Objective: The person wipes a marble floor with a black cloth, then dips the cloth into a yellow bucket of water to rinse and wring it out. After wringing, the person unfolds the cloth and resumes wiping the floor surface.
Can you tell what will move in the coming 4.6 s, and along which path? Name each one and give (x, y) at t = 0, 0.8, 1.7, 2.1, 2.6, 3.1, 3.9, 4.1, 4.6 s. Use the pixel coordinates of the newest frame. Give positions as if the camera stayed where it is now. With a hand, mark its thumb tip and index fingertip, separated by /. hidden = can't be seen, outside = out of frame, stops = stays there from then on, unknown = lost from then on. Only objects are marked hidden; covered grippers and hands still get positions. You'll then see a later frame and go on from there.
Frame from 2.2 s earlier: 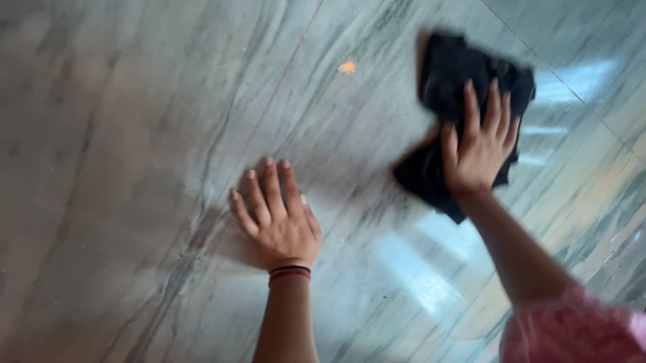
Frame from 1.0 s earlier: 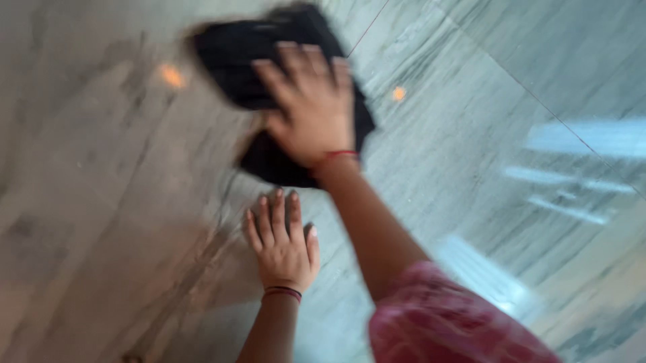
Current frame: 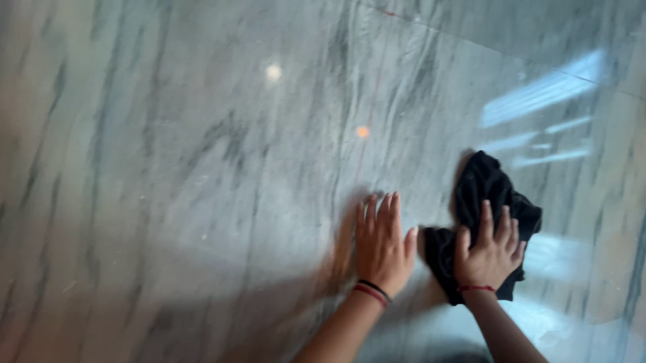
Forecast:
black cloth: (485, 230) (202, 173) (242, 26) outside (256, 36) (286, 143) (143, 140) (52, 154) outside
left hand: (410, 226)/(389, 193) (127, 209)/(112, 188) (93, 179)/(54, 153) (105, 187)/(65, 170) (90, 180)/(56, 165) (109, 198)/(85, 177) (171, 132)/(140, 95) (72, 137)/(32, 109) outside
right hand: (464, 228)/(488, 203) (187, 196)/(174, 152) (215, 20)/outside outside (248, 49)/(237, 13) (267, 148)/(275, 113) (186, 230)/(190, 169) (186, 250)/(178, 170) (184, 247)/(174, 166)

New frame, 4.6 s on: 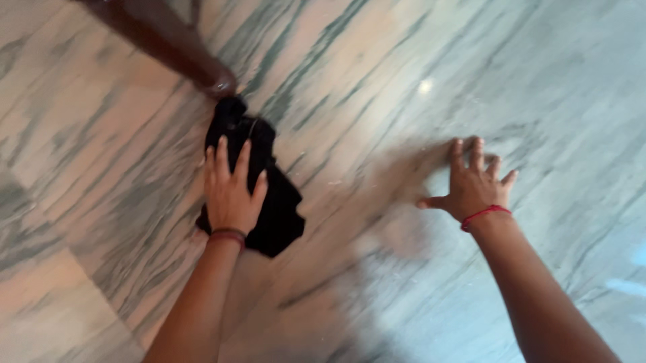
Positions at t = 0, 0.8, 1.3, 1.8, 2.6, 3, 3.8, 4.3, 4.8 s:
black cloth: (248, 179) (210, 187) (272, 208) (188, 319) (445, 263) (309, 166) (508, 240) (496, 234) (605, 224)
left hand: (260, 175)/(243, 144) (236, 171)/(200, 147) (290, 212)/(274, 176) (210, 296)/(171, 280) (465, 287)/(473, 240) (333, 158)/(314, 121) (530, 262)/(547, 222) (463, 216)/(468, 188) (525, 241)/(539, 215)
right hand: (418, 208)/(456, 140) (377, 221)/(372, 146) (376, 222)/(378, 147) (376, 222)/(378, 149) (540, 225)/(552, 201) (505, 230)/(550, 193) (532, 259)/(560, 232) (447, 231)/(479, 200) (581, 229)/(606, 196)

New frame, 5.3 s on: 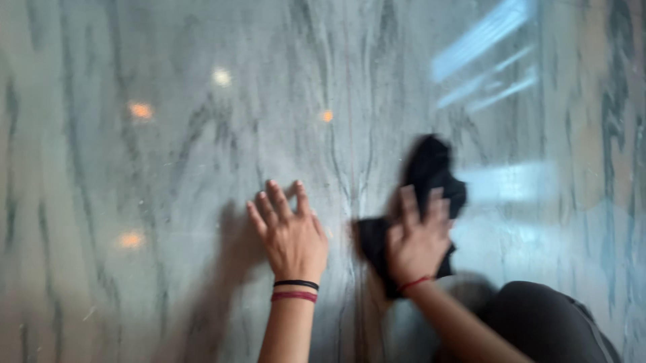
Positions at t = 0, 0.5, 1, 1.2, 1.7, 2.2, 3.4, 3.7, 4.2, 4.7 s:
black cloth: (416, 217) (286, 223) (553, 224) (608, 241) (448, 283) (512, 208) (417, 213) (579, 189) (516, 238) (357, 115)
left hand: (312, 211)/(295, 180) (382, 188)/(364, 148) (490, 245)/(500, 210) (492, 249)/(503, 223) (486, 262)/(490, 238) (502, 241)/(520, 220) (500, 236)/(516, 216) (493, 213)/(499, 190) (497, 176)/(496, 144) (486, 152)/(486, 117)
right hand: (397, 223)/(406, 187) (282, 264)/(269, 228) (537, 228)/(548, 201) (588, 237)/(606, 215) (425, 295)/(435, 263) (500, 210)/(506, 188) (419, 221)/(423, 191) (565, 184)/(578, 164) (490, 243)/(509, 215) (347, 136)/(343, 106)

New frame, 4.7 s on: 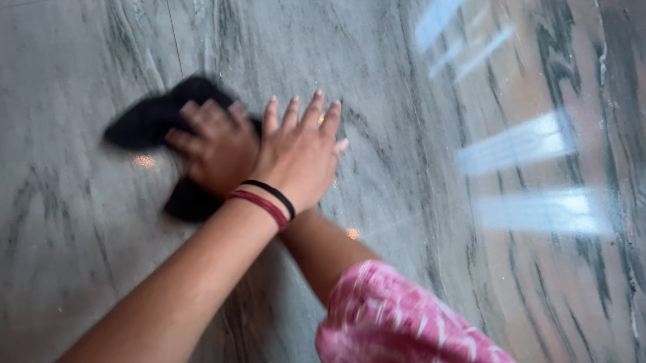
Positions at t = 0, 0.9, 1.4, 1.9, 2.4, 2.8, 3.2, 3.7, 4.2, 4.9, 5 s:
black cloth: (197, 141) (572, 274) (292, 321) (608, 259) outside (526, 305) outside outside outside outside outside
left hand: (339, 149)/(332, 105) (425, 235)/(433, 196) (463, 272)/(485, 248) (543, 269)/(560, 242) (549, 296)/(568, 272) (597, 322)/(615, 292) (555, 255)/(564, 228) (588, 301)/(612, 273) outside outside outside
right hand: (192, 168)/(172, 137) (551, 263)/(583, 240) (264, 337)/(262, 295) (588, 253)/(611, 228) (563, 354)/(606, 340) (517, 302)/(540, 274) outside (633, 334)/outside outside outside outside

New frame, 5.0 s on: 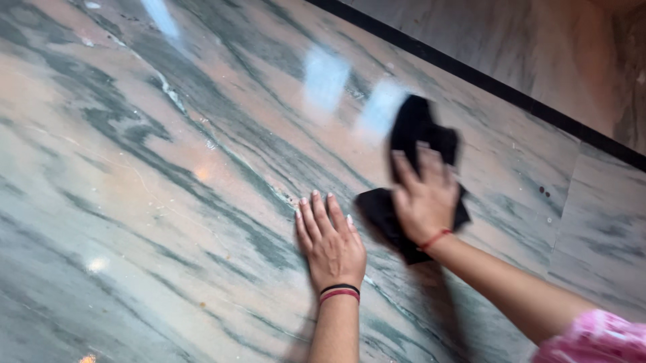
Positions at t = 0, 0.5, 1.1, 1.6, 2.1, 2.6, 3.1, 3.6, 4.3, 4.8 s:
black cloth: (418, 184) (366, 89) (561, 137) (366, 167) (564, 132) (481, 62) (339, 150) (561, 128) (361, 326) (564, 192)
left hand: (349, 219)/(326, 193) (349, 217)/(330, 186) (348, 218)/(330, 189) (347, 224)/(326, 187) (347, 219)/(327, 188) (348, 219)/(332, 188) (349, 221)/(333, 199) (349, 218)/(333, 196) (343, 262)/(319, 237) (407, 282)/(388, 256)
right hand: (397, 188)/(399, 154) (358, 90)/(352, 62) (538, 131)/(564, 111) (353, 186)/(342, 153) (549, 129)/(570, 112) (460, 54)/(474, 32) (337, 169)/(314, 149) (540, 124)/(555, 101) (356, 342)/(337, 323) (541, 203)/(545, 175)

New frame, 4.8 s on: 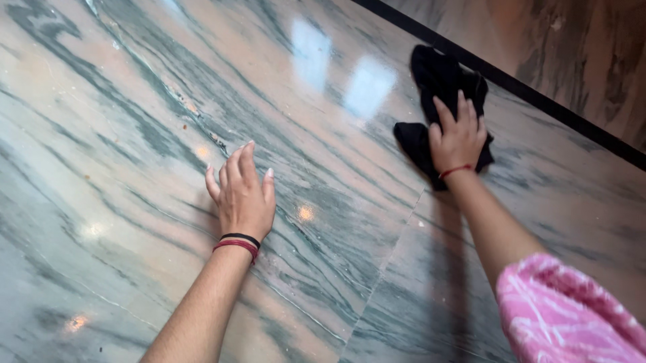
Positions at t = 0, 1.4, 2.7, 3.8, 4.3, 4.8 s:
black cloth: (448, 116) (416, 177) (47, 208) (101, 309) outside outside
left hand: (269, 172)/(249, 144) (304, 156)/(296, 132) (70, 319)/(31, 294) outside outside outside
right hand: (429, 127)/(431, 99) (386, 182)/(412, 150) (70, 226)/(30, 216) (128, 341)/(86, 308) outside outside

